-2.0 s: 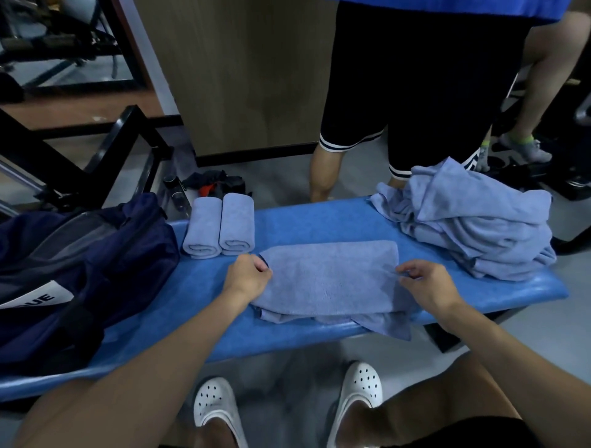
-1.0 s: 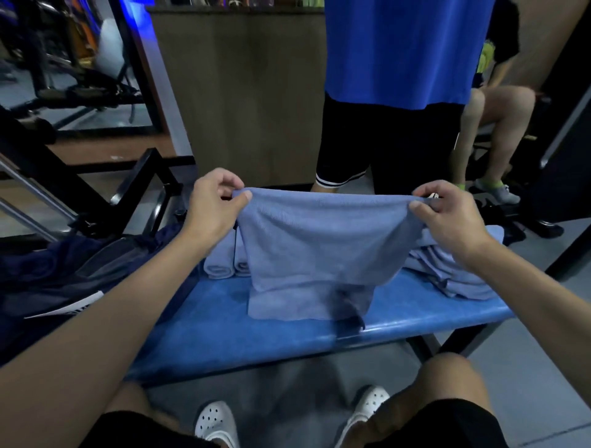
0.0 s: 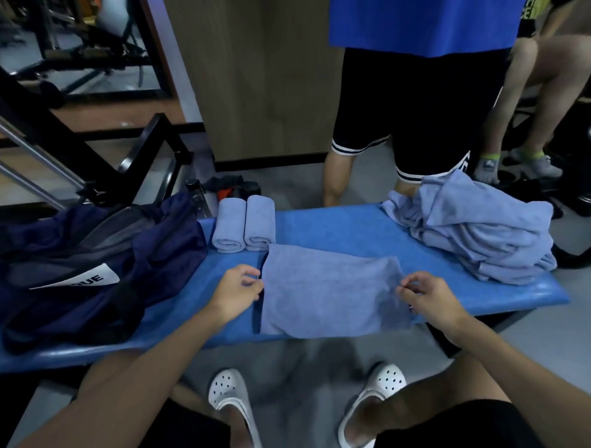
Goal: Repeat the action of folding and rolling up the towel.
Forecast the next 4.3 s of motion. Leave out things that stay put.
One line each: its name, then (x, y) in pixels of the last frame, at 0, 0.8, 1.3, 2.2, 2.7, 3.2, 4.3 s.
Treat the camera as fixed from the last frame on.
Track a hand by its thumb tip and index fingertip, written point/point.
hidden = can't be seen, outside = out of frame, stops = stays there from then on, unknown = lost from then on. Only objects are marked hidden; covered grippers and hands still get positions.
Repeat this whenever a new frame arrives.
light blue towel: (332, 292) (331, 249) (331, 214) (324, 234) (330, 234) (343, 173) (336, 285)
left hand: (260, 282)/(258, 278) (246, 195)/(250, 201) (224, 151)/(226, 139) (227, 184)/(233, 181) (219, 162)/(217, 173) (235, 121)/(239, 123) (297, 280)/(301, 272)
right hand: (398, 290)/(401, 291) (423, 210)/(430, 208) (441, 166)/(441, 151) (435, 183)/(428, 178) (457, 169)/(454, 179) (475, 117)/(475, 122) (383, 282)/(378, 265)

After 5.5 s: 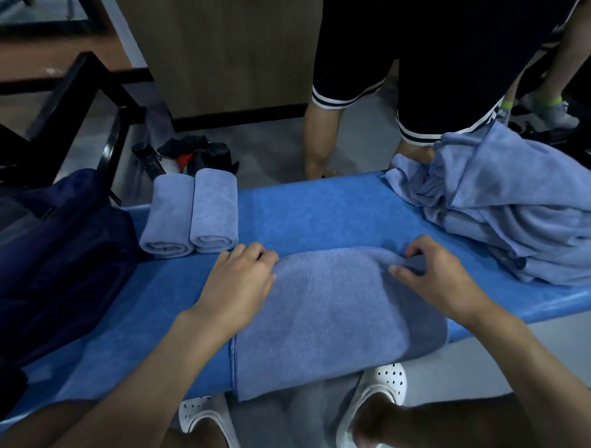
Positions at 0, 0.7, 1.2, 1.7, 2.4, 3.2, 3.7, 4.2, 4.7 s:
light blue towel: (334, 316) (338, 315) (339, 316) (340, 317) (352, 312) (371, 269) (377, 271) (386, 333) (411, 158)
left hand: (273, 274)/(273, 262) (271, 279)/(259, 267) (262, 280)/(258, 276) (270, 274)/(255, 278) (241, 220)/(243, 226) (162, 153)/(137, 126) (145, 139)/(145, 127) (157, 205)/(159, 211) (197, 97)/(206, 95)
right hand: (389, 268)/(405, 259) (407, 252)/(420, 257) (410, 256)/(409, 261) (415, 254)/(414, 254) (503, 228)/(516, 235) outside outside outside outside

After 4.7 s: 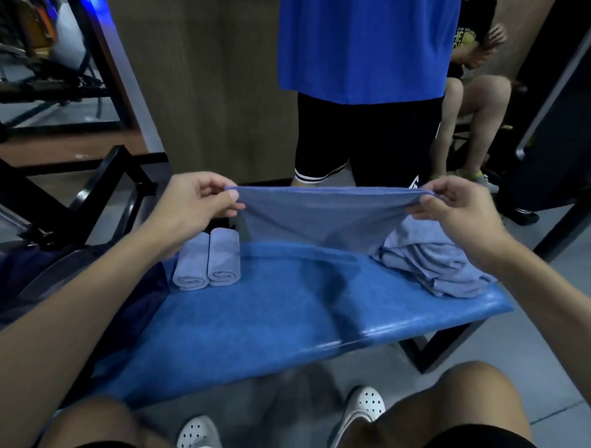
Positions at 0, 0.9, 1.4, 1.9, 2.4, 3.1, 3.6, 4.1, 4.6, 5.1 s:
light blue towel: (325, 217) (322, 304) (319, 302) (318, 299) (316, 299) (317, 299) (318, 301) (312, 309) (299, 319) (298, 325)
left hand: (234, 195)/(238, 194) (252, 283)/(253, 289) (257, 270)/(253, 280) (256, 268)/(253, 275) (266, 267)/(263, 261) (300, 298)/(300, 273) (295, 302)/(297, 276) (279, 313)/(285, 296) (280, 319)/(278, 301) (281, 301)/(284, 275)
right hand: (425, 195)/(419, 196) (392, 281)/(391, 288) (374, 270)/(376, 275) (374, 267)/(376, 274) (367, 275)/(375, 265) (337, 294)/(338, 282) (342, 295)/(344, 282) (321, 315)/(336, 305) (300, 317)/(305, 303) (301, 295)/(305, 287)

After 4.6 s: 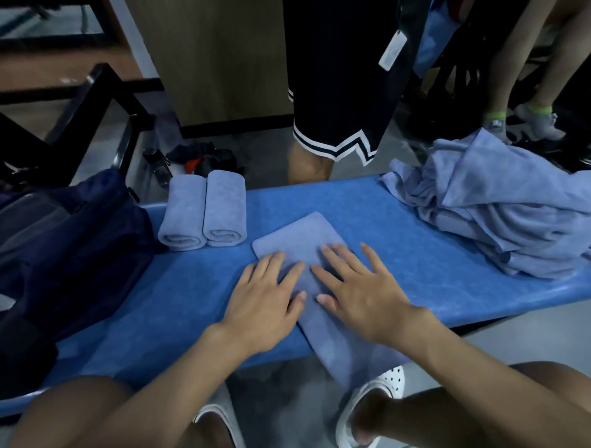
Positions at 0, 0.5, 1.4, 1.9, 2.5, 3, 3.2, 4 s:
light blue towel: (323, 296) (321, 303) (324, 297) (325, 296) (325, 301) (326, 309) stops
left hand: (299, 295)/(295, 269) (301, 272)/(305, 237) (284, 241)/(292, 231) (288, 230)/(292, 222) (293, 236)/(299, 229) (286, 265)/(292, 257) (285, 266)/(291, 260) (298, 260)/(291, 225)
right hand: (326, 295)/(331, 273) (327, 264)/(331, 252) (344, 236)/(348, 227) (343, 236)/(355, 234) (350, 238)/(352, 232) (357, 262)/(359, 258) (358, 263)/(360, 264) (349, 263)/(358, 249)

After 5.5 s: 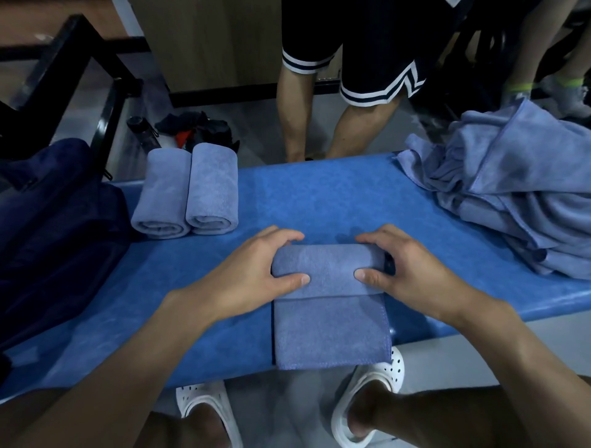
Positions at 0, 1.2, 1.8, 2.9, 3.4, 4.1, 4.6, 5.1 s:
light blue towel: (331, 303) (320, 294) (278, 202) (235, 187) (241, 190) stops
light blue towel: (534, 152) (534, 152) (534, 152) (534, 152) (534, 152) (563, 153) (549, 105) (371, 177)
left hand: (308, 276)/(306, 234) (306, 298)/(313, 260) (210, 190)/(211, 163) (191, 199)/(190, 168) (282, 147)/(278, 132) (501, 175)/(477, 173) (510, 56)/(511, 68) (296, 71)/(297, 91)
right hand: (355, 272)/(353, 238) (330, 309)/(338, 270) (283, 208)/(315, 203) (231, 190)/(256, 164) (320, 178)/(334, 168) outside outside (514, 96)/(491, 97)

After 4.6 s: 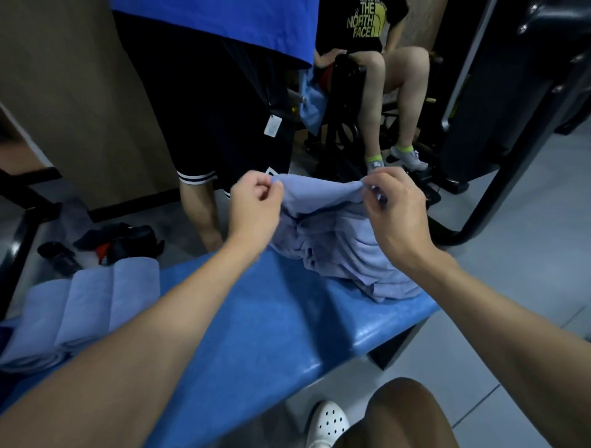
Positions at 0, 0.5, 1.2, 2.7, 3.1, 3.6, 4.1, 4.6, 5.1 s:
light blue towel: (319, 199) (197, 276) (214, 351) (194, 385) (143, 328) (102, 340) (172, 403) (180, 397) (129, 346)
left hand: (276, 182)/(275, 190) (111, 232)/(109, 245) (155, 377)/(149, 388) (82, 395)/(83, 418) outside outside outside (81, 418)/outside outside
right hand: (369, 188)/(363, 185) (248, 218)/(242, 218) (282, 332)/(291, 338) (280, 335)/(293, 344) (256, 245)/(260, 246) (236, 204)/(243, 218) (277, 368)/(266, 374) (265, 347)/(277, 359) (256, 262)/(259, 275)

